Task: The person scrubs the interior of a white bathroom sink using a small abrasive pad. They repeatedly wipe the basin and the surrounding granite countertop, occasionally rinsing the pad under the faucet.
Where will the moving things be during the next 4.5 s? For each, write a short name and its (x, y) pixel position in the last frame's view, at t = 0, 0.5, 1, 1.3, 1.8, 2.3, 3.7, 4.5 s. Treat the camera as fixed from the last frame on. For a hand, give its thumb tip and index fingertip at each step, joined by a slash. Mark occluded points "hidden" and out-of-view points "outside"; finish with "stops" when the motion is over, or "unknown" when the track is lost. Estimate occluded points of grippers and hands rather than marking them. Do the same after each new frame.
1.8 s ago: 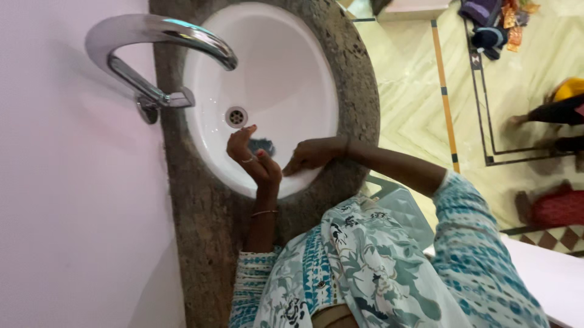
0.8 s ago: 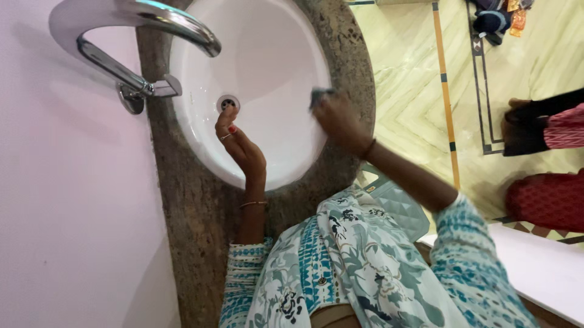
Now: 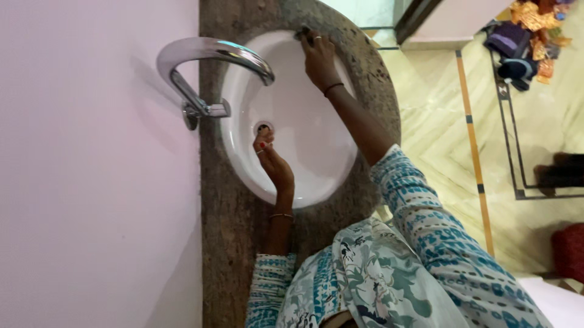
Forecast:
small blue-green scrub pad: (303, 35) (233, 165) (353, 145) (356, 158) (364, 137) (324, 58) (335, 186) (323, 177)
left hand: (264, 143)/(269, 133) (265, 151)/(263, 141) (273, 151)/(277, 148) (345, 173)/(339, 148) (367, 168)/(354, 137) (345, 79)/(328, 52) (353, 192)/(338, 166) (314, 172)/(313, 149)
right hand: (312, 54)/(302, 38) (259, 159)/(248, 162) (355, 156)/(352, 162) (352, 172)/(344, 166) (384, 146)/(381, 132) (382, 142)/(375, 125) (379, 143)/(374, 134) (379, 145)/(374, 135)

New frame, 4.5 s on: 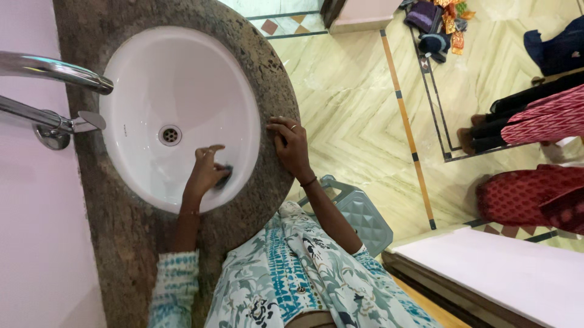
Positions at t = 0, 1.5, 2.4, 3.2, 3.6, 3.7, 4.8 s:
small blue-green scrub pad: (223, 176) (157, 139) (153, 120) (209, 121) (240, 121) (237, 122) (233, 125)
left hand: (226, 170)/(222, 146) (189, 148)/(166, 146) (195, 131)/(171, 128) (240, 192)/(231, 186) (139, 164)/(154, 150) (128, 154)/(141, 140) (130, 135)/(140, 129)
right hand: (277, 135)/(269, 127) (277, 132)/(271, 127) (277, 134)/(270, 127) (234, 182)/(222, 172) (249, 144)/(247, 141) (239, 141)/(246, 129) (229, 144)/(237, 131)

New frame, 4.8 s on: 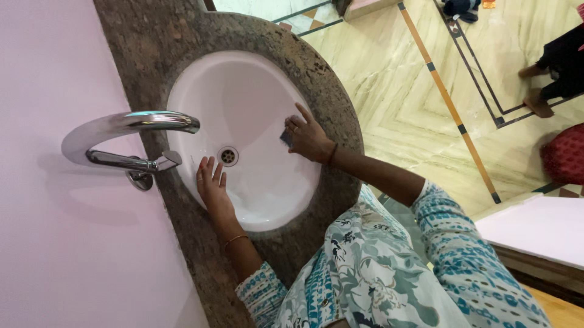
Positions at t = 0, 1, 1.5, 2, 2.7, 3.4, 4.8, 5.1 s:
small blue-green scrub pad: (287, 138) (246, 220) (279, 200) (286, 145) (290, 158) (295, 181) (266, 215) (270, 212)
right hand: (287, 158)/(291, 143) (266, 235)/(252, 215) (285, 212)/(275, 208) (285, 162)/(288, 141) (293, 173)/(295, 163) (296, 185)/(294, 176) (271, 218)/(275, 213) (272, 216)/(277, 210)

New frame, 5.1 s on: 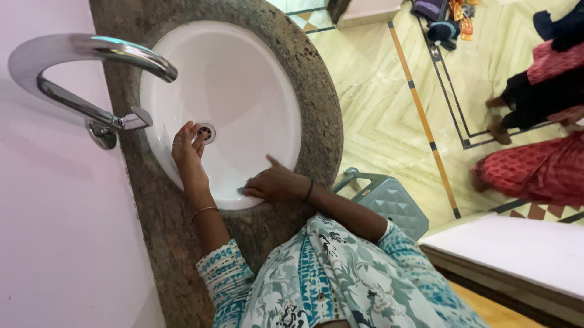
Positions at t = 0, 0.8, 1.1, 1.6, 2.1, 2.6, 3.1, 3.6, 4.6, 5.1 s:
small blue-green scrub pad: (243, 190) (252, 177) (258, 122) (193, 108) (269, 139) (281, 103) (285, 114) (279, 146) (286, 126) (260, 82)
left hand: (184, 130)/(192, 123) (180, 131)/(184, 123) (182, 133)/(184, 125) (182, 132)/(188, 126) (190, 129)/(197, 125) (194, 129)/(200, 124) (195, 129)/(201, 124) (196, 130)/(203, 125) (293, 151)/(274, 125) (276, 103)/(261, 83)
right hand: (245, 195)/(250, 190) (252, 181)/(244, 171) (268, 129)/(265, 124) (200, 124)/(190, 111) (268, 155)/(275, 148) (274, 135)/(275, 111) (272, 145)/(279, 124) (270, 173)/(277, 164) (289, 140)/(286, 133) (303, 127)/(297, 118)

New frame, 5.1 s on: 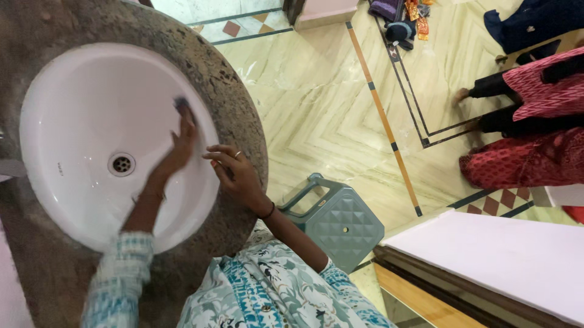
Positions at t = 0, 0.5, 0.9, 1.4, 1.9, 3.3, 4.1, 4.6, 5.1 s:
small blue-green scrub pad: (182, 106) (94, 154) (189, 197) (146, 101) hidden (135, 221) (198, 202) (118, 115) (175, 229)
left hand: (202, 128)/(185, 105) (138, 175)/(104, 146) (192, 217)/(200, 200) (164, 123)/(156, 102) (149, 193)/(141, 195) (54, 155)/(53, 143) (46, 159)/(49, 143) (52, 156)/(56, 139) (47, 157)/(51, 139)
right hand: (215, 163)/(208, 154) (214, 165)/(206, 160) (209, 169)/(200, 164) (208, 170)/(199, 165) (207, 175)/(199, 171) (147, 226)/(136, 216) (203, 200)/(210, 195) (113, 128)/(111, 116) (183, 233)/(181, 228)

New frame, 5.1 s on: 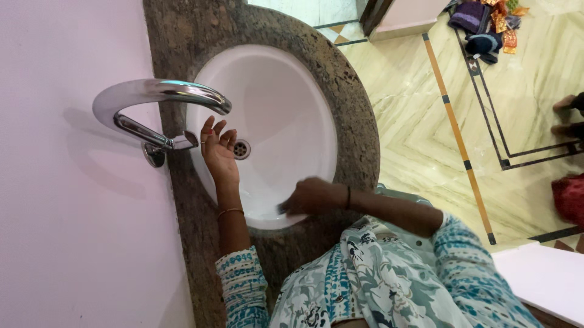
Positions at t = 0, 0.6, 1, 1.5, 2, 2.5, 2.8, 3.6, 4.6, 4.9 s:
small blue-green scrub pad: (283, 209) (308, 180) (299, 94) (213, 116) (299, 153) (309, 134) (281, 197) (268, 182) (253, 162) (270, 209)
left hand: (211, 131)/(210, 118) (194, 138)/(190, 125) (169, 151)/(179, 132) (169, 148)/(189, 148) (171, 144)/(192, 144) (170, 145)/(194, 133) (169, 146)/(196, 133) (169, 145)/(193, 126) stops
right hand: (290, 213)/(286, 209) (313, 181)/(312, 173) (305, 120)/(302, 90) (224, 127)/(209, 100) (303, 167)/(305, 161) (308, 158)/(309, 148) (286, 214)/(280, 207) (272, 192)/(262, 189) (269, 173)/(251, 152) (279, 209)/(268, 207)

